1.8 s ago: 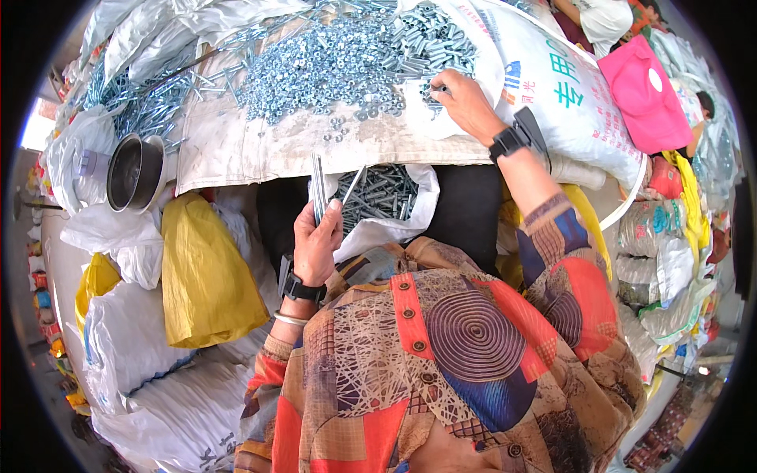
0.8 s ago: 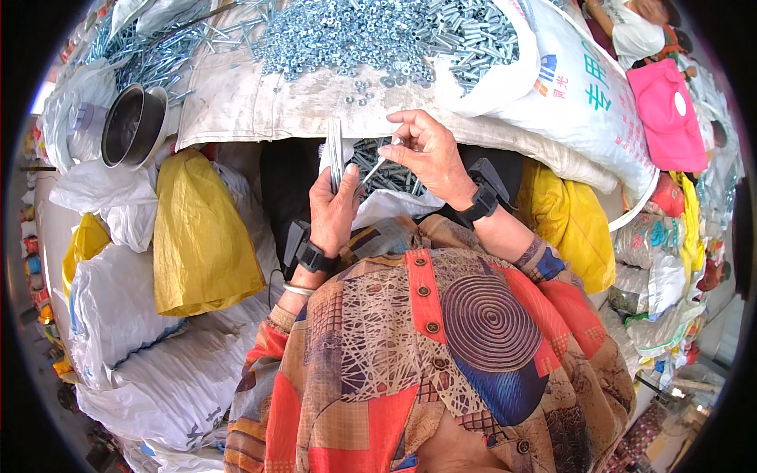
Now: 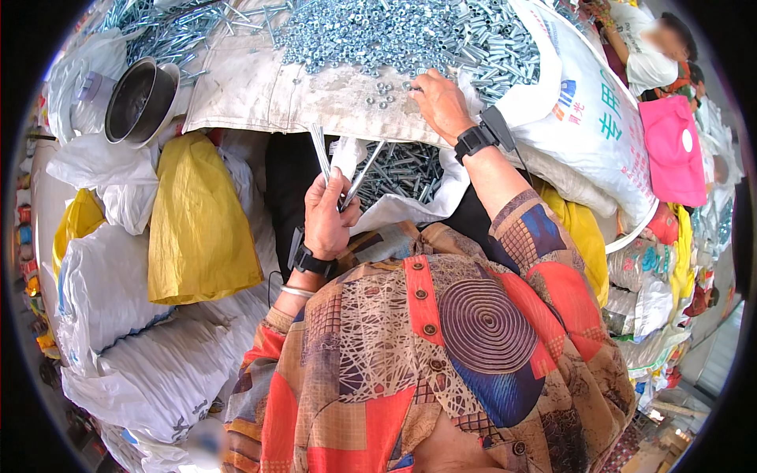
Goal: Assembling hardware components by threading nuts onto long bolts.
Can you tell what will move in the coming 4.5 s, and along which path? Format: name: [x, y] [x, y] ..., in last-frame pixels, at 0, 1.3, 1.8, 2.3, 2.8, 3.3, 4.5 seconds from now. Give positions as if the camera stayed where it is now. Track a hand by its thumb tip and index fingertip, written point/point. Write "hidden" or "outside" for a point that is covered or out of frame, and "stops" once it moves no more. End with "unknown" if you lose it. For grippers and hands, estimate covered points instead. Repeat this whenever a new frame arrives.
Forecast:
long steel bolt: [364, 173] [361, 174] [358, 171] [361, 170] [362, 164] [365, 165] [369, 153]
left hand: [333, 171]/[344, 188] [336, 177]/[342, 194] [333, 176]/[340, 191] [334, 175]/[345, 185] [341, 171]/[346, 177] [348, 176]/[348, 178] [346, 160]/[348, 172]
right hand: [413, 95]/[416, 89] [421, 111]/[415, 110] [391, 97]/[389, 93] [389, 109]/[392, 98] [398, 108]/[395, 101] [399, 113]/[397, 106] [407, 118]/[398, 107]

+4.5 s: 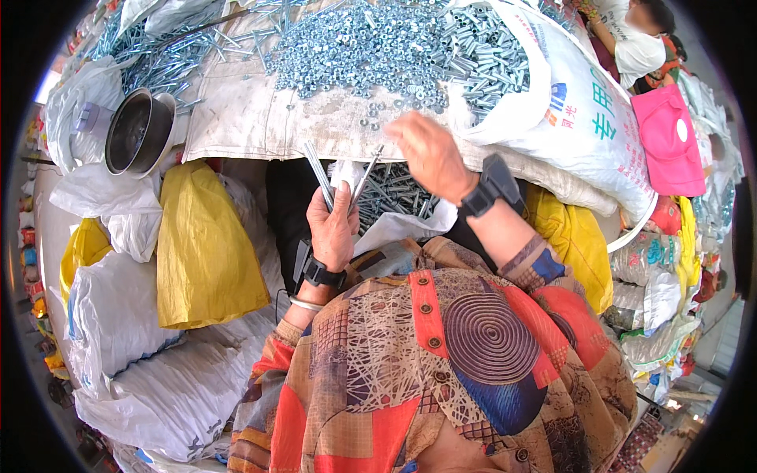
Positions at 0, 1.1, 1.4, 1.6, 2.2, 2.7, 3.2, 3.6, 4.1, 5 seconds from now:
bunch of long steel bolts: [319, 175] [323, 172] [317, 175] [332, 172] [341, 159] [310, 128] [364, 87] [384, 89] [375, 92] [391, 75]
long steel bolt: [365, 175] [370, 167] [371, 175] [371, 185] [382, 177] [409, 119] hidden hidden hidden hidden
small steel nut: hidden [383, 143] [384, 161] [387, 164] [395, 170] hidden hidden hidden hidden hidden
left hand: [343, 184]/[346, 195] [351, 185]/[346, 194] [342, 190]/[332, 201] [348, 187]/[347, 199] [363, 175]/[357, 186] [331, 137]/[340, 154] [381, 108]/[382, 106] [403, 101]/[388, 101] [395, 98]/[384, 96] [405, 95]/[390, 93]
right hand: [400, 139]/[390, 129] [389, 140]/[383, 135] [391, 155]/[389, 150] [396, 159]/[391, 152] [406, 160]/[385, 165] [406, 118]/[401, 124] [383, 124]/[384, 113] [373, 110]/[384, 97] [398, 113]/[394, 96] [425, 91]/[412, 84]

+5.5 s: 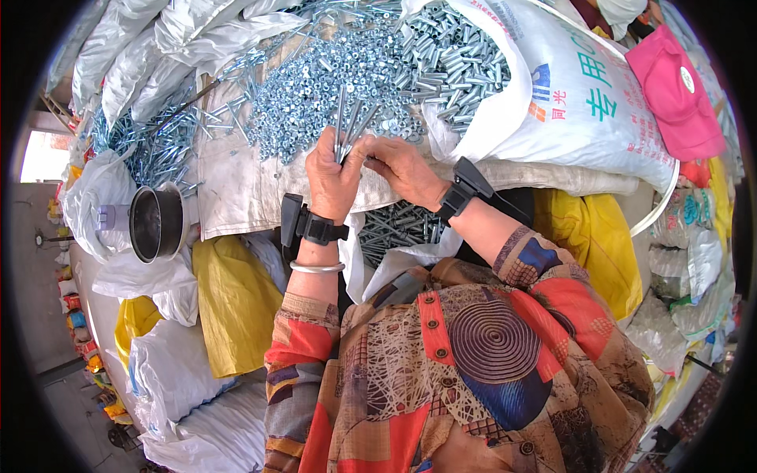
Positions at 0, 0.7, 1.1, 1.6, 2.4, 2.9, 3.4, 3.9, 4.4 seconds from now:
bunch of long steel bolts: [347, 125] [351, 189] [344, 194] [358, 207] [321, 220] [308, 239] [315, 237] [323, 236] [331, 230]
long steel bolt: [362, 125] [364, 184] [370, 183] [399, 197] [345, 215] [331, 233] [336, 225] [344, 219] [355, 215]
short metal sleeve: hidden hidden hidden [415, 157] [350, 240] [334, 251] hidden hidden hidden
left hand: [368, 139]/[355, 141] [371, 201]/[366, 205] [362, 210]/[360, 219] [390, 225]/[375, 240] [333, 232]/[350, 244] [321, 248]/[336, 258] [332, 243]/[342, 252] [343, 243]/[347, 252] [356, 238]/[353, 249]
right hand: [365, 166]/[364, 152] [397, 191]/[397, 182] [447, 109]/[444, 107] [419, 163]/[411, 144] [370, 197]/[363, 186] [384, 139]/[383, 132] [364, 170]/[365, 164] [365, 178]/[362, 171] [361, 196]/[355, 187]

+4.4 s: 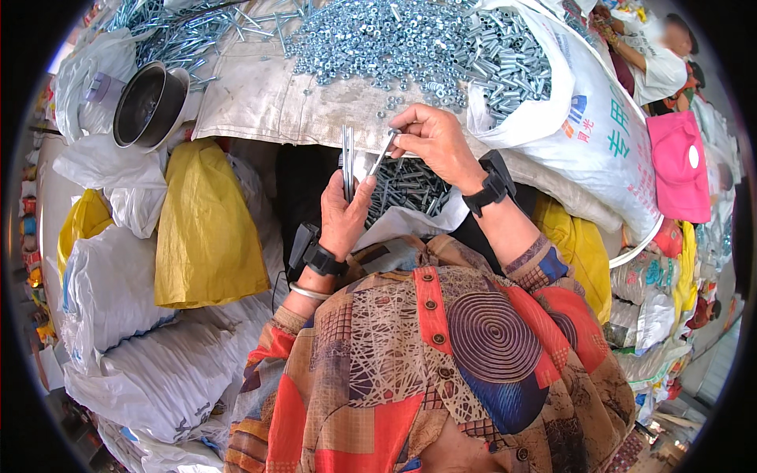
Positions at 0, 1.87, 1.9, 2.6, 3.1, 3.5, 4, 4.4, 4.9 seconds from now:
bunch of long steel bolts: [348, 163] [364, 134] [359, 132] [408, 75] [407, 69] [401, 69] [400, 69] [398, 70] [405, 90]
long steel bolt: [381, 155] [404, 150] [404, 147] hidden hidden hidden hidden hidden hidden
long steel bolt: hidden hidden hidden hidden [418, 69] [409, 69] [407, 70] [406, 70] [414, 89]
small steel nut: [393, 132] [399, 156] [399, 153] hidden hidden hidden hidden hidden hidden
left hand: [373, 178]/[362, 191] [376, 153]/[373, 172] [373, 149]/[373, 169] [413, 98]/[412, 91] [414, 97]/[396, 95] [410, 93]/[392, 93] [408, 94]/[388, 94] [407, 95]/[385, 94] [418, 115]/[395, 120]
right hand: [396, 137]/[392, 128] [404, 153]/[397, 152] [405, 152]/[398, 151] [403, 121]/[413, 115] [379, 116]/[389, 91] [425, 97]/[412, 84] [428, 96]/[418, 77] [401, 124]/[402, 113] [404, 145]/[415, 141]

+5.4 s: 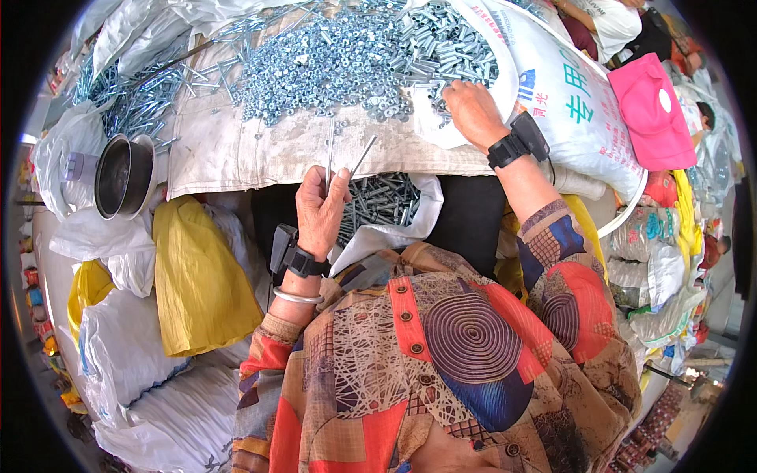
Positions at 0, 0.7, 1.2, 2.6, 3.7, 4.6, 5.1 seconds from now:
bunch of long steel bolts: [329, 163] [343, 176] [340, 176] [296, 181] [312, 186] [317, 182] [308, 173]
long steel bolt: [362, 157] [379, 168] [376, 171] [322, 176] [340, 176] stops
short metal sleeve: hidden [395, 147] [390, 155] [320, 191] [336, 185] stops
left hand: [344, 173]/[337, 190] [361, 190]/[351, 203] [357, 194]/[345, 205] [307, 193]/[312, 206] [334, 198]/[317, 210] [336, 196]/[316, 207] [320, 187]/[324, 201]
right hand: [454, 103]/[450, 101] [401, 143]/[400, 133] [396, 150]/[396, 142] [347, 127]/[343, 120] [353, 162]/[345, 150] [356, 160]/[351, 152] [353, 109]/[348, 108]

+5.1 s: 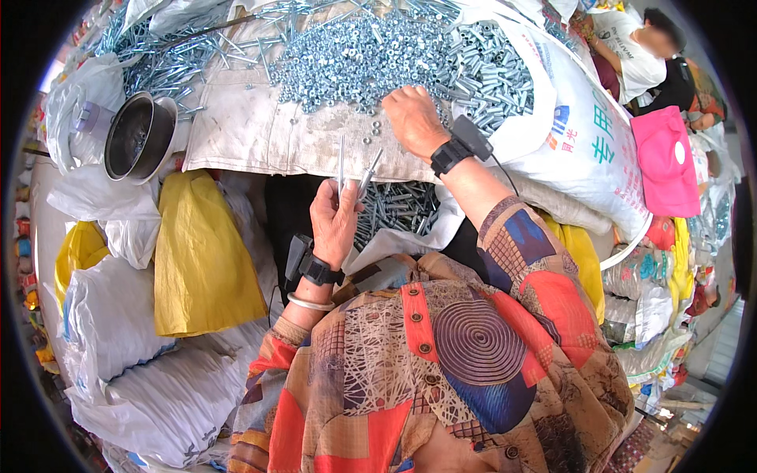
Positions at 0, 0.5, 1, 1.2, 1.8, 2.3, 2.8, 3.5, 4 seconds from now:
bunch of long steel bolts: [341, 167] [335, 165] [346, 164] [354, 150] [369, 105] [396, 123] [396, 97] [378, 106] [368, 111]
long steel bolt: [370, 173] [364, 168] [373, 166] [384, 158] hidden hidden hidden hidden hidden
short metal sleeve: [365, 182] [361, 177] [367, 174] [377, 168] hidden hidden hidden hidden hidden
small steel nut: hidden [376, 125] [372, 168] [382, 161] hidden hidden hidden hidden hidden
left hand: [351, 184]/[351, 198] [349, 181]/[347, 194] [355, 182]/[339, 192] [361, 168]/[358, 185] [388, 129]/[383, 123] [405, 133]/[380, 136] [406, 113]/[378, 120] [389, 118]/[366, 126] [380, 120]/[357, 127]
right hand: [393, 111]/[388, 109] [383, 129]/[375, 124] [377, 164]/[372, 164] [382, 160]/[378, 164] [402, 137]/[404, 132] [384, 151]/[398, 138] [419, 123]/[418, 104] [417, 114]/[410, 92] [368, 148]/[370, 136]

